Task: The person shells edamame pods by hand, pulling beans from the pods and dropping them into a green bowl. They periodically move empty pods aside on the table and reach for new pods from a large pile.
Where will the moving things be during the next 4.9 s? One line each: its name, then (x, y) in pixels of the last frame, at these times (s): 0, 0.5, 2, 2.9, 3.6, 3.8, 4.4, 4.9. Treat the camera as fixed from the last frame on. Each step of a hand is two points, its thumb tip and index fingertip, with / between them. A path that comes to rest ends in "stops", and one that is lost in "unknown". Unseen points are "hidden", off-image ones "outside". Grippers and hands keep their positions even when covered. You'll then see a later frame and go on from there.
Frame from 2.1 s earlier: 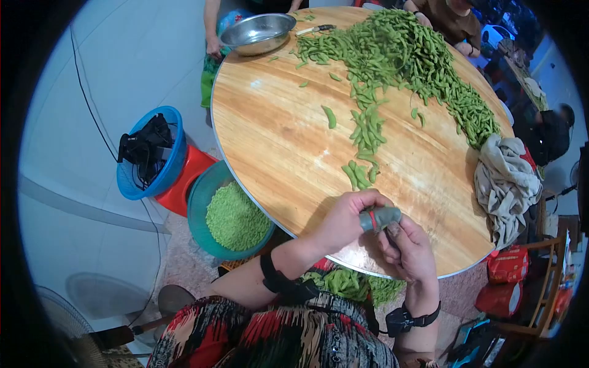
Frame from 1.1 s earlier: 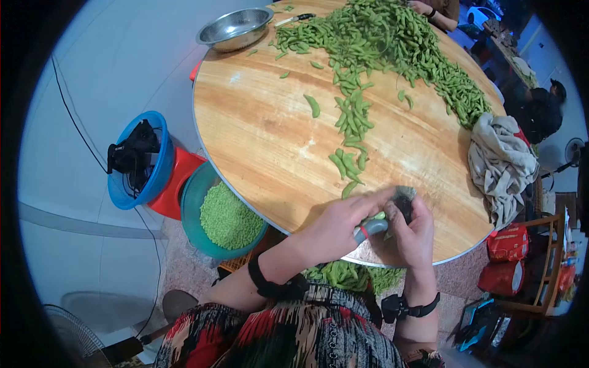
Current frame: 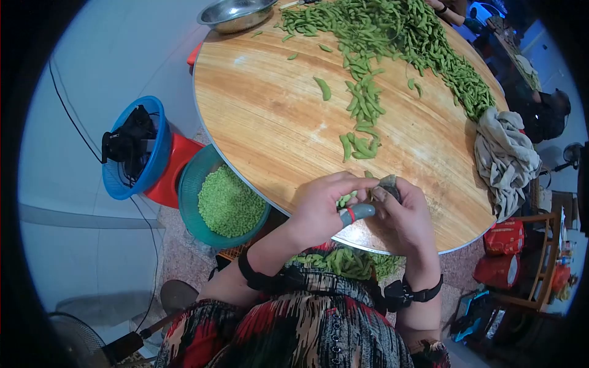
handful of shelled green beans: (346, 200) (352, 184) (359, 185) (365, 189) (346, 173) (349, 175) (361, 184) (344, 179)
green edamame pod: (370, 176) (375, 198) (395, 189) hidden hidden hidden hidden hidden
left hand: (366, 209)/(375, 182) (375, 187)/(376, 183) (375, 193)/(384, 174) (387, 197)/(384, 187) (361, 176)/(368, 170) (357, 171)/(363, 164) (379, 189)/(376, 165) (354, 158)/(360, 152)
right hand: (376, 190)/(375, 196) (395, 205)/(380, 225) (400, 197)/(399, 197) (392, 204)/(385, 207) (375, 190)/(379, 192) (407, 147)/(407, 149) (385, 178)/(379, 175) (389, 153)/(394, 151)

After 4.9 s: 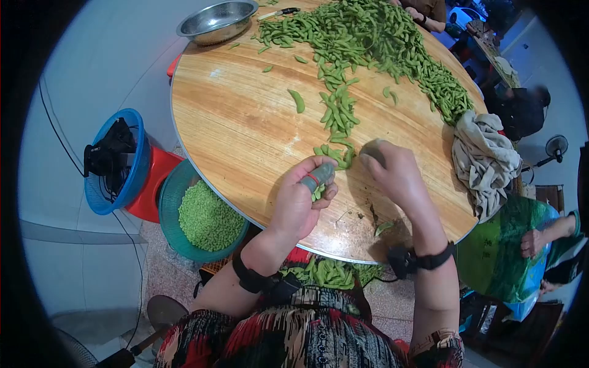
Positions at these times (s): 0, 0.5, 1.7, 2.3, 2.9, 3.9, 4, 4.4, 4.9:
handful of shelled green beans: (318, 191) (325, 194) (339, 195) (345, 194) (352, 216) (339, 217) (336, 217) (338, 219) hidden
green edamame pod: hidden (392, 132) (363, 208) (359, 190) hidden hidden hidden hidden hidden
left hand: (327, 171)/(333, 164) (334, 176)/(341, 162) (358, 201)/(362, 197) (366, 202)/(368, 187) (378, 231)/(377, 179) (367, 223)/(371, 210) (362, 223)/(366, 206) (358, 220)/(362, 213) (290, 234)/(293, 212)
right hand: (363, 163)/(369, 161) (394, 140)/(400, 141) (372, 208)/(366, 220) (378, 203)/(372, 213) (380, 213)/(373, 203) (373, 210)/(371, 195) (373, 209)/(373, 195) (378, 214)/(380, 201) (361, 277)/(356, 266)

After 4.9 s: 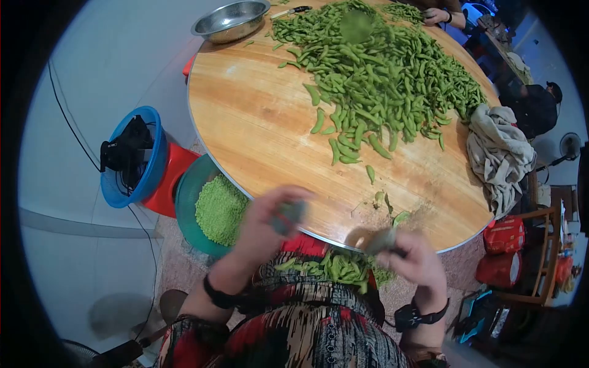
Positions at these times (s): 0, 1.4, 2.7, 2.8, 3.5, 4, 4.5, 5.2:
green edamame pod: hidden hidden hidden hidden (404, 181) (388, 216) (391, 232) (396, 218)
left hand: (305, 221)/(308, 200) (377, 205)/(400, 190) (378, 219)/(379, 213) (372, 213)/(383, 202) (368, 237)/(397, 209) (386, 206)/(386, 200) (391, 218)/(391, 219) (384, 227)/(397, 203)
right hand: (375, 267)/(370, 255) (395, 188)/(391, 186) (378, 218)/(370, 221) (389, 215)/(381, 222) (414, 192)/(419, 188) (408, 215)/(394, 228) (397, 231)/(388, 236) (410, 215)/(411, 206)

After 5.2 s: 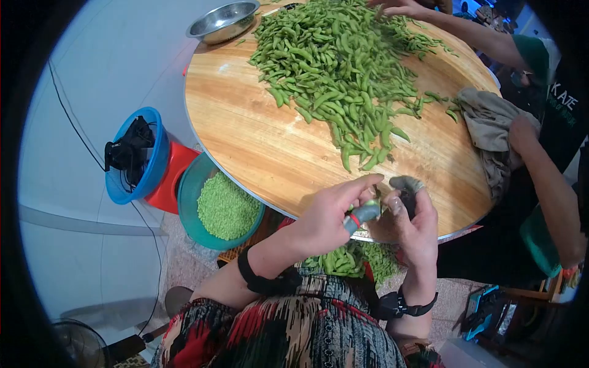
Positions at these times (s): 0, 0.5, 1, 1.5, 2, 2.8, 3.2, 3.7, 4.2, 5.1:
green edamame pod: (378, 200) (377, 240) hidden hidden hidden hidden hidden hidden hidden hidden
green edamame pod: hidden hidden hidden (376, 158) (374, 189) (373, 178) (372, 165) (378, 188) (384, 215) hidden
handful of shelled green beans: hidden hidden hidden hidden hidden (355, 188) (352, 185) (347, 181) (343, 178) (343, 184)
left hand: (366, 209)/(377, 183) (360, 227)/(380, 213) (341, 210)/(359, 189) (366, 205)/(375, 196) (364, 182)/(370, 179) (381, 194)/(383, 176) (367, 175)/(374, 155) (368, 215)/(396, 180) (355, 195)/(360, 180) (359, 211)/(387, 185)
right hand: (393, 196)/(394, 187) (392, 219)/(389, 200) (379, 200)/(384, 191) (381, 158)/(394, 160) (388, 197)/(378, 216) (384, 195)/(376, 199) (383, 182)/(378, 190) (391, 178)/(389, 177) (402, 191)/(400, 187) (387, 196)/(386, 198)

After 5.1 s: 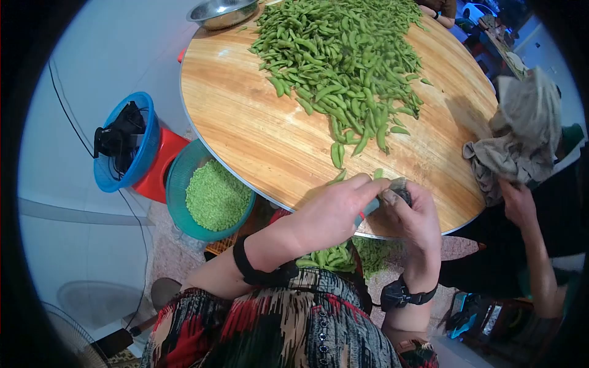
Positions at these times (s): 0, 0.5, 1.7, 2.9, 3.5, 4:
green edamame pod: (377, 175) (367, 204) (391, 182) hidden hidden hidden
handful of shelled green beans: (345, 178) (346, 182) (365, 165) (372, 162) hidden hidden
left hand: (359, 206)/(389, 182) (373, 187)/(368, 191) (386, 176)/(391, 163) (376, 169)/(385, 154) (389, 202)/(407, 172) (361, 155)/(370, 144)
right hand: (387, 192)/(385, 194) (390, 201)/(374, 224) (398, 177)/(388, 179) (412, 164)/(409, 168) (395, 179)/(396, 168) (402, 184)/(403, 173)

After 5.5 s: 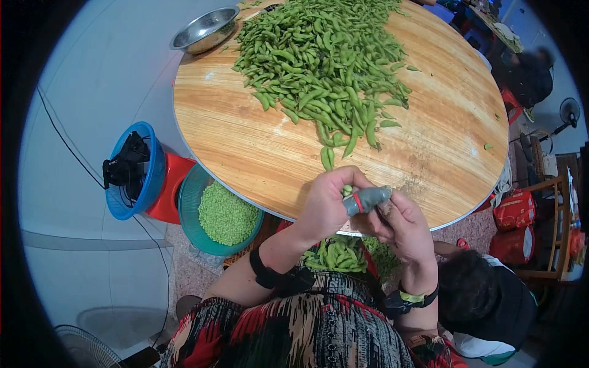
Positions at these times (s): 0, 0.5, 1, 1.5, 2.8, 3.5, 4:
small green edamame pod: (488, 146) (488, 146) (488, 138) (372, 196) (382, 193) (367, 229) hidden
handful of shelled green beans: (347, 191) (358, 181) (362, 193) hidden (356, 193) (331, 212) (307, 220)
left hand: (375, 193)/(371, 194) (378, 187)/(379, 179) (381, 198)/(391, 182) (359, 195)/(367, 181) (369, 201)/(372, 166) (353, 223)/(348, 212) (328, 232)/(328, 218)
right hand: (382, 200)/(372, 211) (387, 188)/(377, 191) (483, 138)/(490, 142) (384, 192)/(377, 198) (392, 181)/(390, 175) (386, 206)/(384, 193) (339, 211)/(338, 196)

